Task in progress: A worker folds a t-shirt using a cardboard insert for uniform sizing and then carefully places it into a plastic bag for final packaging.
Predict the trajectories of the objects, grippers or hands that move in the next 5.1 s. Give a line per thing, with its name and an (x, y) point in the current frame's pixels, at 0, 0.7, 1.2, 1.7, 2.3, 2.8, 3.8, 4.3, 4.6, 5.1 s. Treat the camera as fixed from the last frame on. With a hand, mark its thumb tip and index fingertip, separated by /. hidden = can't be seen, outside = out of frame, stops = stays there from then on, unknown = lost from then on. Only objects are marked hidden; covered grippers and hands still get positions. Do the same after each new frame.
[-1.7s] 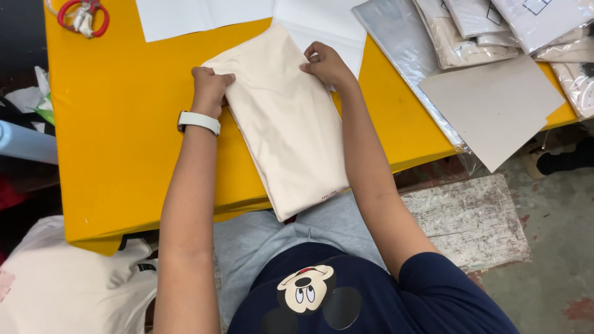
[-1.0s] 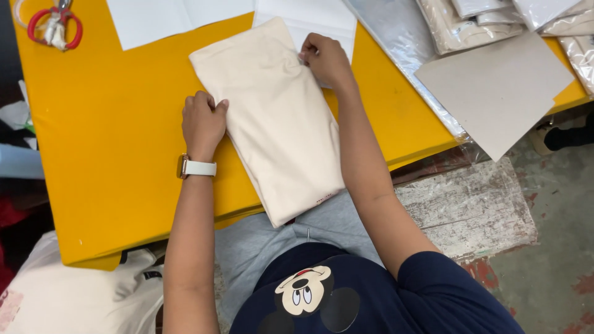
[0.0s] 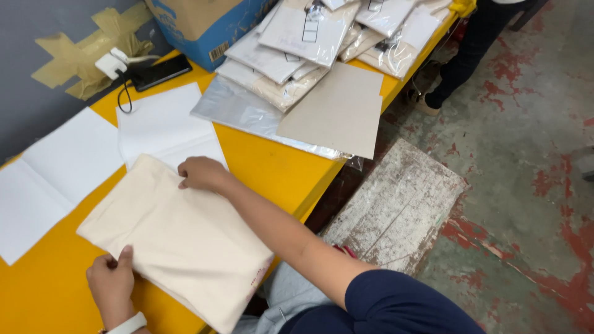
cream t-shirt with tags: (176, 237) (174, 240) (177, 237) (177, 234) (183, 230) (181, 238) (182, 234) (173, 230) (109, 197) (193, 226)
left hand: (127, 248)/(121, 263) (119, 245)/(111, 254) (112, 237)/(100, 214) (106, 246)/(109, 270) (118, 246)/(114, 252) (118, 273)/(111, 274) (113, 250)/(110, 255) (63, 234)/(40, 255) (46, 231)/(16, 250) (212, 292)/(213, 275)
right hand: (180, 188)/(189, 182) (182, 178)/(188, 180) (169, 176)/(138, 174) (171, 161)/(185, 158) (179, 180)/(183, 178) (168, 186)/(165, 181) (183, 179)/(189, 179) (172, 165)/(169, 148) (172, 149)/(174, 139) (253, 261)/(243, 254)

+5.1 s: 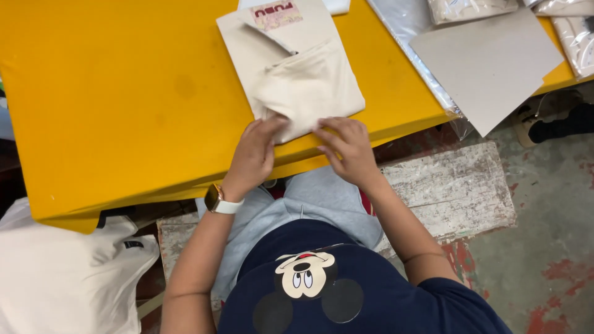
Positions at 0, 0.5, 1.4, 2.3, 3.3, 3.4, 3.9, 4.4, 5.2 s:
cream t-shirt with tags: (292, 70) (293, 73) (293, 61) (281, 62) (311, 65) (313, 74) (308, 68) stops
left hand: (271, 142)/(284, 127) (283, 125)/(282, 114) (268, 116)/(268, 115) (325, 141)/(328, 117) (394, 82)/(403, 66) (415, 80)/(426, 63) (359, 127)/(363, 117) (278, 141)/(275, 140) (279, 150)/(281, 147)
right hand: (319, 142)/(315, 130) (308, 151)/(310, 136) (282, 131)/(284, 123) (332, 95)/(330, 89) (356, 118)/(370, 116) (359, 124)/(369, 124) (350, 129)/(363, 122) (366, 125)/(355, 128) (298, 135)/(302, 129)

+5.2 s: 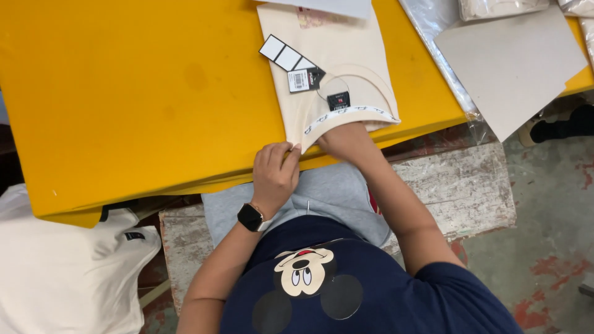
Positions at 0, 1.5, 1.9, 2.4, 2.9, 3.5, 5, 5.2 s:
cream t-shirt with tags: (327, 70) (323, 72) (337, 91) (390, 124) (398, 125) (388, 121) (345, 87) (345, 89)
white tissue paper sheet: (329, 6) (329, 6) (329, 6) outside outside outside (236, 22) (231, 22)
white tissue paper sheet: outside outside outside outside outside outside (286, 51) (285, 52)
left hand: (298, 152)/(300, 149) (330, 132)/(345, 105) (356, 164)/(360, 141) (315, 32)/(321, 26) (206, 4)/(198, 6) outside (261, 83)/(268, 59) (255, 86)/(266, 60)
right hand: (314, 135)/(318, 128) (390, 130)/(383, 123) (391, 153)/(362, 140) (418, 158)/(424, 142) (430, 152)/(436, 135) (421, 147)/(426, 132) (394, 105)/(391, 85) (392, 104)/(390, 87)

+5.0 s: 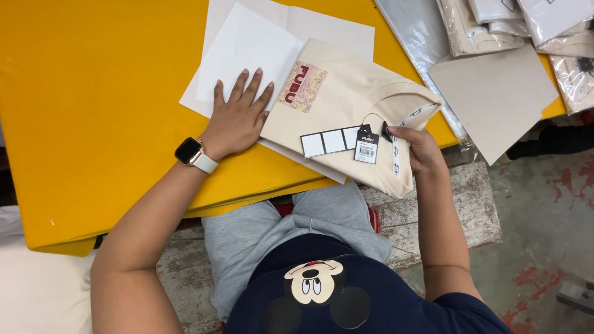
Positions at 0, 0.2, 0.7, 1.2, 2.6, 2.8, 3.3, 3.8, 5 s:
cream t-shirt with tags: (345, 113) (343, 115) (342, 114) (345, 123) (356, 113) (350, 113) (349, 122) (322, 120) (310, 129)
white tissue paper sheet: (255, 60) (251, 61) (253, 73) (279, 77) (330, 104) (324, 103) (328, 99) (318, 88) (302, 89)
white tissue paper sheet: (288, 79) (286, 79) (320, 37) (320, 37) outside outside outside stops
left hand: (267, 111)/(273, 87) (261, 113)/(271, 88) (226, 80)/(208, 71) (248, 96)/(246, 86) outside outside (340, 135)/(320, 96) (306, 113)/(317, 73) (310, 91)/(300, 58)
right hand: (392, 131)/(388, 113) (390, 131)/(387, 115) (389, 133)/(401, 117) (357, 156)/(355, 142) (344, 123)/(348, 105) (341, 122)/(345, 103) (379, 126)/(375, 102) (346, 187)/(340, 187) (305, 78)/(298, 50)

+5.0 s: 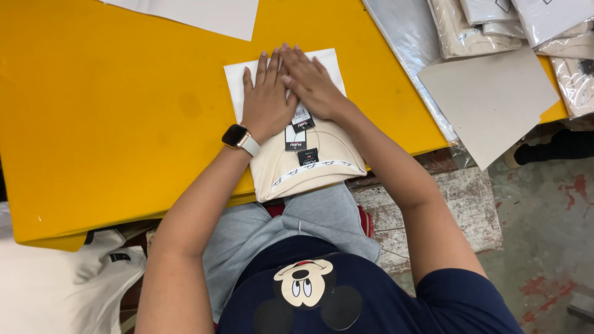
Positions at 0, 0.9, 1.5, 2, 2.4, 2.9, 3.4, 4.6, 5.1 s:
cream t-shirt with tags: (292, 125) (299, 131) (301, 125) (326, 132) stops
white tissue paper sheet: (283, 85) (297, 100) (304, 90) (318, 101) stops
clear plastic bag: hidden hidden hidden hidden hidden (398, 3) (396, 7) outside outside
left hand: (296, 88)/(287, 55) (265, 88)/(251, 63) (289, 88)/(274, 52) (315, 102)/(310, 68) (323, 118)/(321, 81) (285, 75)/(292, 63) (286, 82)/(293, 78) (196, 16)/outside (239, 46)/(240, 47)
right hand: (289, 74)/(284, 47) (353, 174)/(367, 163) (362, 174)/(362, 180) (394, 85)/(406, 71) (392, 12)/(384, 13) outside outside (296, 22)/(288, 12) (305, 42)/(284, 31)

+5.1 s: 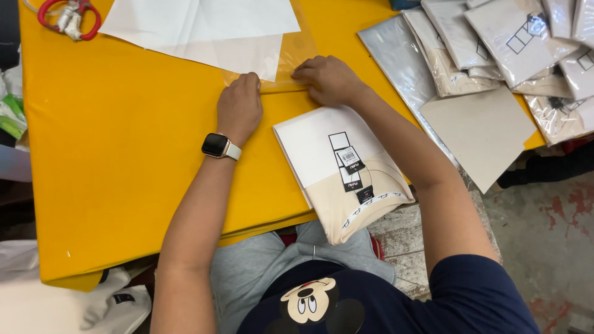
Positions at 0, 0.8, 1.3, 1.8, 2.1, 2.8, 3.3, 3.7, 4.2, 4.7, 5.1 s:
cream t-shirt with tags: (343, 170) (343, 170) (352, 168) (338, 169) (339, 175) (336, 182) (341, 182) (339, 178) (314, 151) (307, 129) (338, 166)
white tissue paper sheet: (327, 144) (327, 144) (335, 141) (324, 142) (322, 152) (317, 163) (328, 162) (323, 157) (298, 124) (285, 106) (327, 191)
clear plastic bag: (260, 46) (294, 55) (320, 79) (313, 94) (302, 115) (296, 139) (315, 147) (317, 140) (330, 165) (328, 142) (344, 150)
left hand: (255, 90)/(255, 91) (278, 88)/(281, 84) (276, 127)/(288, 120) (255, 137)/(258, 141) (258, 171)/(264, 171) (272, 208)/(278, 203) (317, 231)/(314, 230) (349, 221)/(371, 198) (374, 280)/(405, 258) (254, 135)/(244, 106) (281, 195)/(267, 190)
right hand: (313, 87)/(295, 78) (352, 77)/(346, 78) (375, 129)/(358, 119) (359, 145)/(346, 135) (359, 145)/(349, 138) (358, 148)/(348, 142) (400, 174)/(404, 157) (374, 229)/(373, 208) (358, 190)/(351, 186) (418, 198)/(387, 169) (442, 151)/(450, 146)

